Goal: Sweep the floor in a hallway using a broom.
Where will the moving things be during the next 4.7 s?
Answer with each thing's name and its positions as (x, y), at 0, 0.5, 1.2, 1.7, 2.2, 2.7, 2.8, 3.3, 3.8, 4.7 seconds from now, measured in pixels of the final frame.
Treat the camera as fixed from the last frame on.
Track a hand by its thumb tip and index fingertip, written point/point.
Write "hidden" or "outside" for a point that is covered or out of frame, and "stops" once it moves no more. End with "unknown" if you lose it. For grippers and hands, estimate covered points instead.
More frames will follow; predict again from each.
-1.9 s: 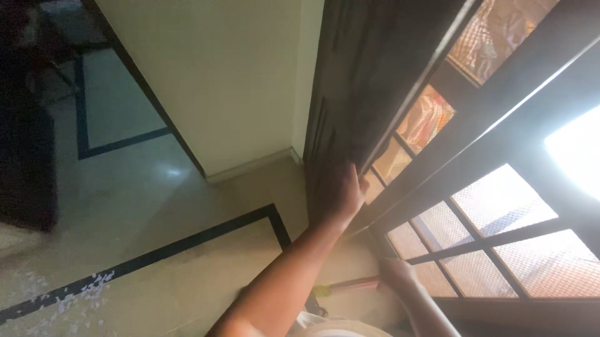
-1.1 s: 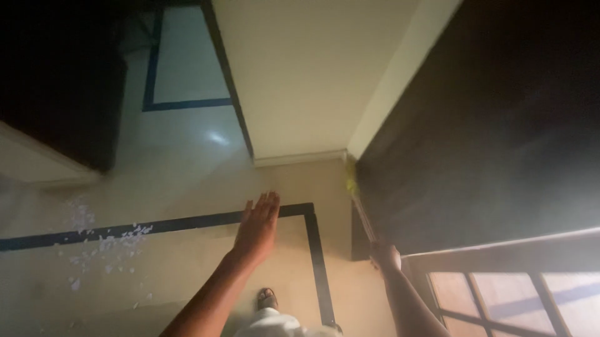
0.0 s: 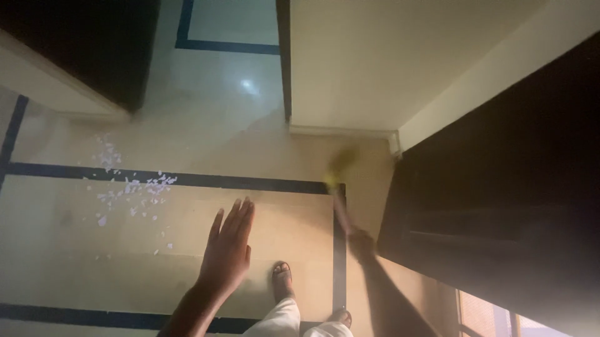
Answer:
broom with pink handle and yellow collar: (337, 198) (314, 193) (291, 245) (302, 305) (336, 316) (373, 328) (361, 323) (324, 240) (327, 144) (304, 229)
dark wooden panelled door: (502, 206) (502, 206) (502, 206) (545, 218) (584, 225) (536, 155) (513, 135) (529, 49) (529, 49) hidden
left hand: (244, 244)/(253, 202) (246, 255)/(249, 220) (258, 275)/(268, 245) outside outside outside/(426, 329) outside/(403, 293) (239, 197)/(234, 140) (185, 169)/(135, 121) outside
right hand: (352, 239)/(357, 238) (350, 261)/(355, 257) (333, 289)/(330, 280) (364, 330)/(369, 320) outside/(421, 336) (395, 316)/(404, 298) (384, 306)/(391, 290) (334, 185)/(335, 172) (334, 64)/(338, 59) (290, 182)/(279, 171)

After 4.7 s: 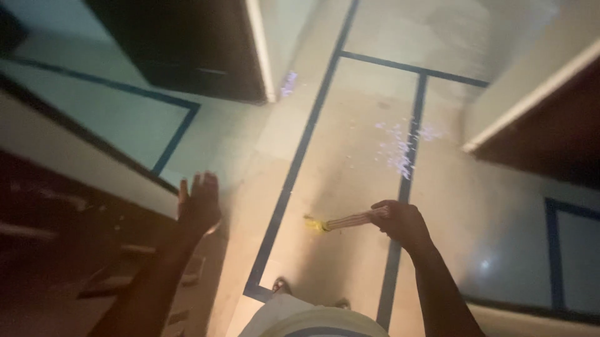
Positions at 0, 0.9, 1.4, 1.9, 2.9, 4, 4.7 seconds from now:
broom with pink handle and yellow collar: (337, 223) (263, 220) (288, 216) (261, 226) (209, 274) (247, 278) (305, 181)
dark wooden panelled door: (84, 253) outside outside outside outside outside outside
left hand: (213, 200)/(211, 172) (166, 231)/(153, 220) (235, 246)/(215, 223) (200, 298)/(173, 283) (185, 294)/(146, 282) (184, 288)/(147, 285) (230, 288)/(195, 281)
right hand: (369, 213)/(374, 208) (277, 196)/(284, 187) (294, 188)/(294, 176) (266, 208)/(266, 199) (239, 266)/(241, 261) (288, 252)/(280, 250) (337, 200)/(339, 197)

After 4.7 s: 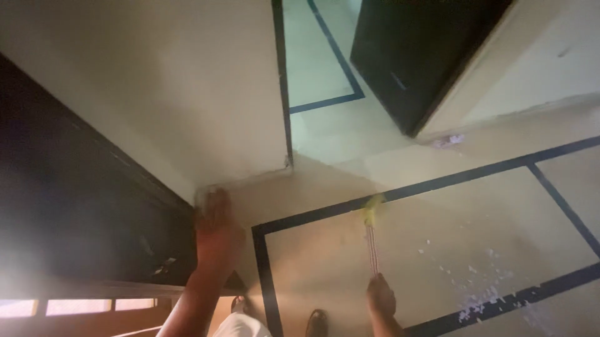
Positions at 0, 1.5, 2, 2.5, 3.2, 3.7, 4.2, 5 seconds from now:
broom with pink handle and yellow collar: (370, 234) (300, 241) (346, 209) (409, 203) (344, 200) (377, 237) (419, 203) (356, 264)
dark wooden panelled door: (84, 201) (135, 129) (221, 125) stops
left hand: (233, 224)/(223, 191) (259, 203)/(261, 170) (290, 175)/(283, 146) (325, 167)/(323, 138) (322, 184)/(316, 152) (327, 196)/(321, 162) (337, 200)/(328, 166) (315, 221)/(306, 185)
right hand: (376, 280)/(380, 280) (337, 288)/(340, 279) (374, 236)/(376, 235) (422, 234)/(423, 238) (391, 243)/(392, 236) (419, 264)/(420, 270) (430, 244)/(435, 244) (403, 285)/(402, 283)

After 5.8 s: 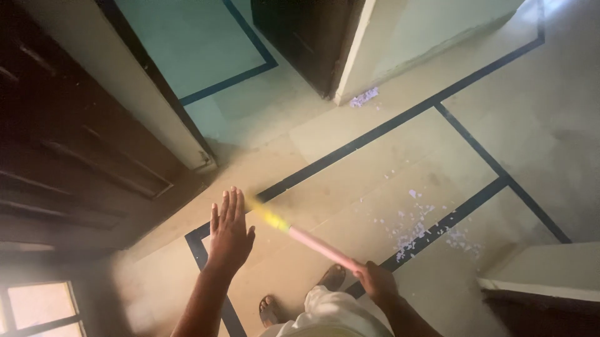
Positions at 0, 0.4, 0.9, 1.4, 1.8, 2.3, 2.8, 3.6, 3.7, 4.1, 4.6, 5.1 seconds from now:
broom with pink handle and yellow collar: (295, 233) (331, 251) (393, 208) (379, 203) (374, 240) (288, 318) (268, 316) (401, 217) (409, 219) (422, 261) outside (420, 247)
scattered pale purple paper scraps: (417, 229) (417, 229) (417, 229) (417, 229) (417, 229) (417, 229) (417, 229) (481, 224) (486, 221) (493, 210) (493, 210) (537, 240)
left hand: (250, 229)/(236, 191) (266, 210)/(261, 172) (335, 154)/(340, 118) (372, 126)/(395, 96) (383, 153)/(418, 137) (367, 182)/(408, 179) (368, 180)/(408, 182) (416, 144)/(454, 147) (427, 148)/(465, 147) (445, 170)/(488, 167) (459, 198)/(504, 202) (443, 177)/(486, 179)
right hand: (356, 271)/(355, 258) (373, 272)/(371, 269) (411, 251)/(412, 252) (366, 280)/(371, 283) (304, 289)/(306, 301) (232, 292)/(225, 301) (243, 297)/(239, 292) (353, 224)/(359, 230) (359, 231)/(367, 234) (348, 269)/(362, 278) (339, 317)/(330, 318) (380, 257)/(379, 262)

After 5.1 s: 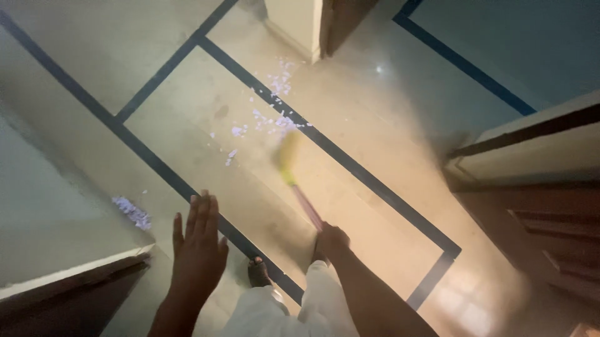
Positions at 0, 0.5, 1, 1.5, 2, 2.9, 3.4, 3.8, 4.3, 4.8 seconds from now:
broom with pink handle and yellow collar: (296, 189) (267, 170) (345, 158) (369, 180) (261, 158) (297, 118) (308, 134) (218, 137) (236, 98) (255, 114)
scattered pale purple paper scraps: (272, 120) (250, 132) (244, 120) (244, 120) (200, 99) outside outside (72, 56) (84, 88) (84, 88)
left hand: (223, 242)/(213, 195) (199, 219)/(177, 179) (216, 191)/(202, 148) (204, 184)/(191, 142) (171, 169)/(153, 128) (169, 109)/(150, 70) (139, 131)/(115, 94) (125, 144)/(98, 109) (114, 144)/(82, 112) (121, 156)/(88, 125)
right hand: (322, 233)/(326, 229) (327, 231)/(317, 210) (365, 239)/(373, 221) (365, 221)/(368, 220) (289, 204)/(293, 193) (340, 191)/(339, 172) (325, 174)/(330, 171) (271, 172)/(268, 161) (281, 143)/(287, 141) (284, 142)/(287, 134)

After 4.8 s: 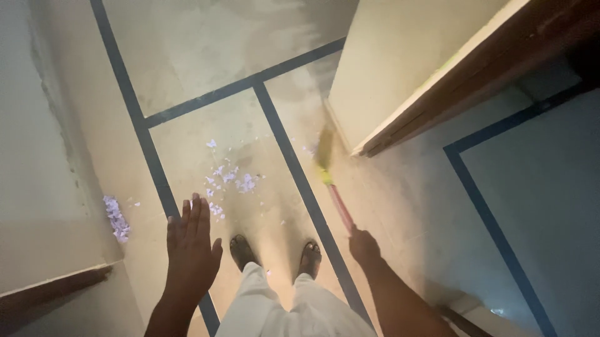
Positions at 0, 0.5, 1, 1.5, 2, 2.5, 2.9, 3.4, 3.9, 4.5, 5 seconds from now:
broom with pink handle and yellow collar: (333, 191) (255, 198) (325, 159) (294, 174) (276, 150) (343, 166) (265, 153) (267, 135) (244, 178) (343, 274) (286, 185)
scattered pale purple paper scraps: (230, 183) (226, 197) (227, 193) (227, 193) (227, 193) (227, 193) (227, 193) (227, 193) (227, 193) (227, 193) (234, 227)
left hand: (220, 242)/(204, 200) (213, 235)/(197, 193) (200, 219)/(181, 181) (177, 229)/(159, 189) (183, 213)/(163, 174) (188, 196)/(163, 158) (205, 209)/(169, 181) (244, 280)/(194, 281) outside outside outside
right hand: (352, 237)/(356, 227) (311, 265)/(303, 230) (351, 225)/(354, 211) (315, 208)/(317, 206) (324, 204)/(323, 191) (360, 210)/(362, 208) (299, 176)/(299, 175) (318, 164)/(315, 156) (309, 189)/(303, 179) (344, 216)/(334, 223) (309, 141)/(304, 142)

